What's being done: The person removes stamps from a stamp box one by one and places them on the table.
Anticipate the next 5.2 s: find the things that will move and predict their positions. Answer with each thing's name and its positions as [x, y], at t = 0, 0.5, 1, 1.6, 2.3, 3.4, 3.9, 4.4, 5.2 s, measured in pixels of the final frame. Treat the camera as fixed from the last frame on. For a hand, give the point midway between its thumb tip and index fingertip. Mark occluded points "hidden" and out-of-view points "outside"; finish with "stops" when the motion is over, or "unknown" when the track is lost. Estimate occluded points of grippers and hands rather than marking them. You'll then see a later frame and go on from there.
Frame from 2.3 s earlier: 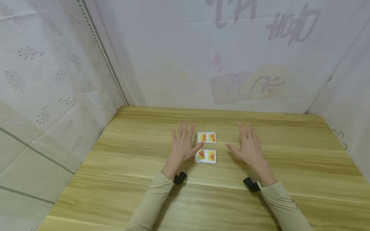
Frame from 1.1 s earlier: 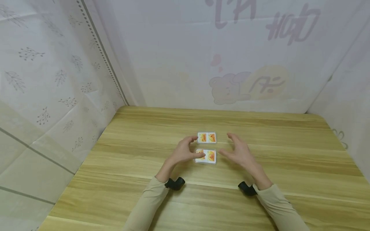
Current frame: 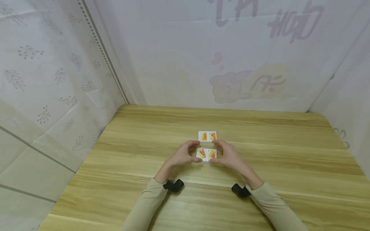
clear plastic box lid: [206, 155] [206, 155] [207, 154] [206, 154] [206, 154] [206, 153] [209, 151] [213, 150] [224, 149]
right hand: [207, 152] [206, 154] [205, 155] [205, 157] [204, 157] [206, 155] [210, 154] [214, 154] [224, 151]

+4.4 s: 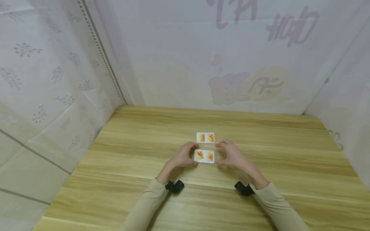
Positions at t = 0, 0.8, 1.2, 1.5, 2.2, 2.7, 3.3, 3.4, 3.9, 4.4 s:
clear plastic box lid: [212, 151] [222, 150] [226, 150] [229, 149] [236, 150] [241, 150] [246, 152] [247, 152] [252, 152] [257, 153]
right hand: [212, 155] [222, 152] [226, 151] [229, 151] [236, 150] [240, 151] [245, 153] [246, 153] [252, 154] [257, 156]

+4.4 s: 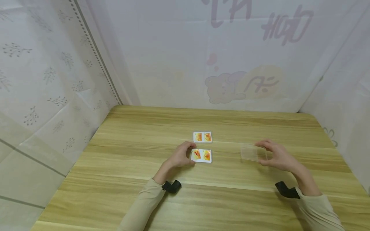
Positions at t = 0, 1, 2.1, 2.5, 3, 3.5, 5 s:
clear plastic box lid: [254, 152] [259, 158] stops
right hand: [253, 155] [258, 160] [259, 162] [259, 162] [254, 159] [249, 157] [229, 152]

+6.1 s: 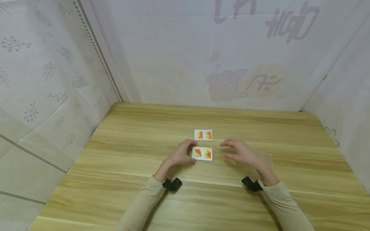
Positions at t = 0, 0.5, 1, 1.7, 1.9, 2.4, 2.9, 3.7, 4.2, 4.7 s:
right hand: [218, 151] [213, 152] [207, 153] stops

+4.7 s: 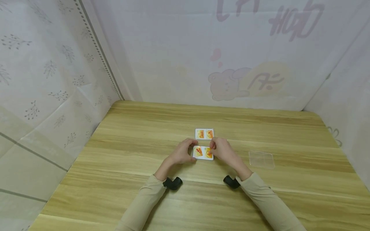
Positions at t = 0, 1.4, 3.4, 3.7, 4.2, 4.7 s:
yellow and orange stamp: [209, 153] [211, 153] [222, 153] [226, 152] [231, 152] [236, 151]
right hand: [206, 151] [208, 150] [220, 150] [224, 149] [229, 148] [235, 148]

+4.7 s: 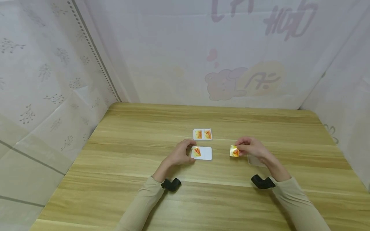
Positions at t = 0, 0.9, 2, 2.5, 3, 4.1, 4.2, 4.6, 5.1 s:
right hand: [232, 148] [234, 150] [235, 150] [234, 149] [226, 148] [210, 148] [209, 148] [205, 148] [198, 148]

